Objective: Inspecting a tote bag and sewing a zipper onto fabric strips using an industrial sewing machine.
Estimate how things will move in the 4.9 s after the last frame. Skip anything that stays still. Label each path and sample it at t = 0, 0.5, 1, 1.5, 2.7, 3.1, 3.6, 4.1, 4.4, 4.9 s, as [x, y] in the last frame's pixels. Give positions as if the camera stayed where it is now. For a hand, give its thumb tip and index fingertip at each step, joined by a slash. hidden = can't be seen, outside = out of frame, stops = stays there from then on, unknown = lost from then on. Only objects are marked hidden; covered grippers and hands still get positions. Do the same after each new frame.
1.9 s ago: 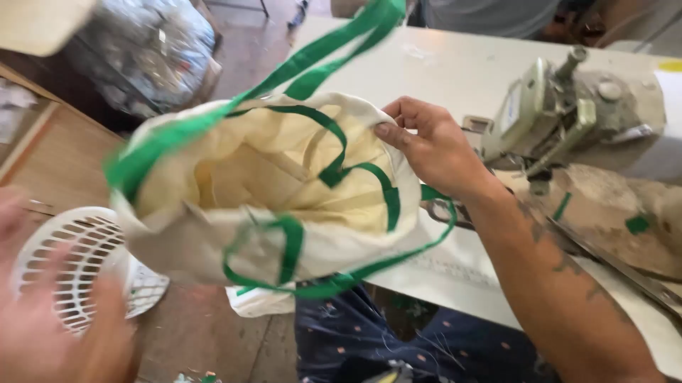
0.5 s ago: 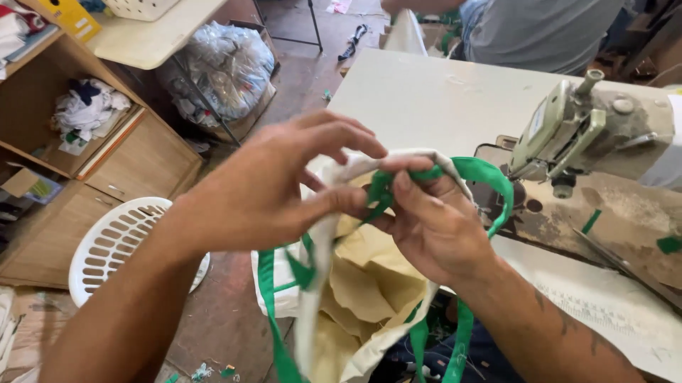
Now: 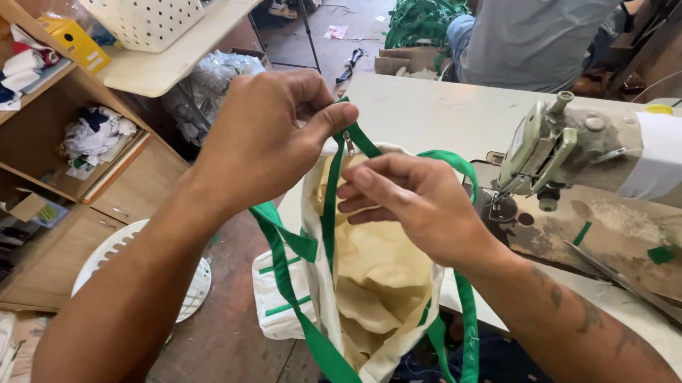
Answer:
cream tote bag with green straps: [368, 266] [351, 224] [332, 213] [298, 218] [330, 221] [327, 222] [329, 222] [335, 223] [349, 207] [333, 204]
left hand: [357, 109]/[332, 131] [265, 30]/[278, 32] [262, 49]/[274, 66] [190, 123]/[193, 117] [340, 240]/[347, 197] [332, 242]/[342, 201] [330, 195]/[331, 176] [386, 191]/[376, 175] [396, 172]/[374, 169] [386, 227]/[378, 222]
right hand: [359, 174]/[343, 180] [381, 248]/[418, 288] [431, 318]/[481, 196] [366, 325]/[371, 251] [431, 177]/[433, 187] [373, 188]/[381, 182] [442, 224]/[440, 209] [400, 325]/[402, 262] [407, 340]/[415, 309] [368, 335]/[371, 276]

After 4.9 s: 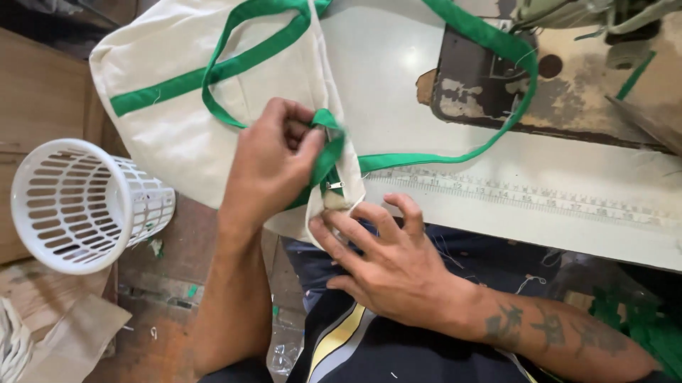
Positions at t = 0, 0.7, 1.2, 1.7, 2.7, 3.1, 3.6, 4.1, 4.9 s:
cream tote bag with green straps: [229, 112] [227, 120] [222, 117] [215, 129] [209, 133] [233, 125] stops
large metal scissors: [654, 127] [654, 127] [654, 127] [589, 198] [445, 215] [478, 215] [405, 129] [367, 116] [616, 190]
left hand: [326, 130]/[312, 125] [288, 143]/[278, 120] [271, 162]/[313, 164] [314, 196]/[307, 170] [298, 122]/[283, 110] [257, 94]/[248, 66] [230, 82]/[227, 85] [229, 86]/[226, 89] [291, 104]/[291, 93]
right hand: [329, 283]/[316, 221] [329, 161]/[338, 166] [616, 118]/[620, 109] [584, 209]/[584, 201] [341, 195]/[375, 199] [336, 190]/[363, 198] [272, 89]/[312, 108] [256, 85]/[289, 109] [555, 187]/[570, 163]

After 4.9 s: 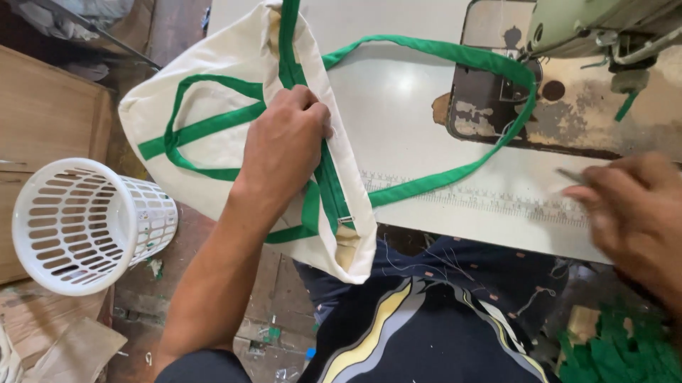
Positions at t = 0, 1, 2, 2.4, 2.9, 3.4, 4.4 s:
cream tote bag with green straps: [256, 144] [245, 152] [245, 152] [250, 138] [265, 132] [269, 136] [248, 144]
large metal scissors: [629, 197] [613, 199] outside stops
right hand: [565, 199]/[577, 176] [556, 203]/[536, 163] [465, 141]/[501, 82] [489, 118]/[514, 91] [528, 88]/[538, 63] [536, 90]/[524, 77] [509, 144]/[507, 142]

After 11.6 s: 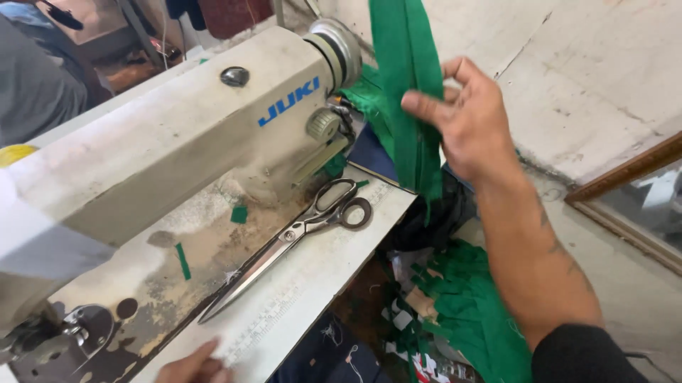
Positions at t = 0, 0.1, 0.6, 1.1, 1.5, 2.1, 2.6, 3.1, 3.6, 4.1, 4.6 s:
green zipper strip: [410, 96] [397, 122] [210, 359] outside outside outside outside outside stops
left hand: [225, 357]/[220, 345] [267, 349]/[258, 315] outside/[217, 365] outside outside outside outside [30, 358]/[32, 365] outside outside outside
right hand: [405, 98]/[426, 83] [390, 126]/[406, 95] [203, 325]/[216, 296] outside/[151, 382] outside outside outside/[102, 379] [117, 342]/[113, 331] outside/[60, 369] outside [75, 306]/[101, 306]

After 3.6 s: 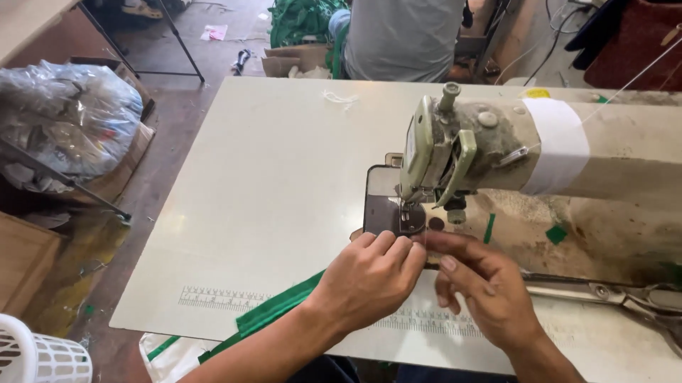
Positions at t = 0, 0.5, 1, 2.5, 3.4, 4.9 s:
large metal scissors: [597, 295] [597, 295] [597, 295] [587, 333] [574, 278] [574, 278]
left hand: [410, 252]/[406, 264] [426, 229]/[424, 215] [363, 227]/[376, 191] [393, 227]/[393, 222] [399, 210]/[395, 213] [398, 208]/[390, 212]
right hand: [444, 262]/[426, 235] [421, 277]/[408, 268] [428, 204]/[427, 215] [509, 297]/[516, 313] [441, 223]/[448, 222] [436, 221]/[436, 208]

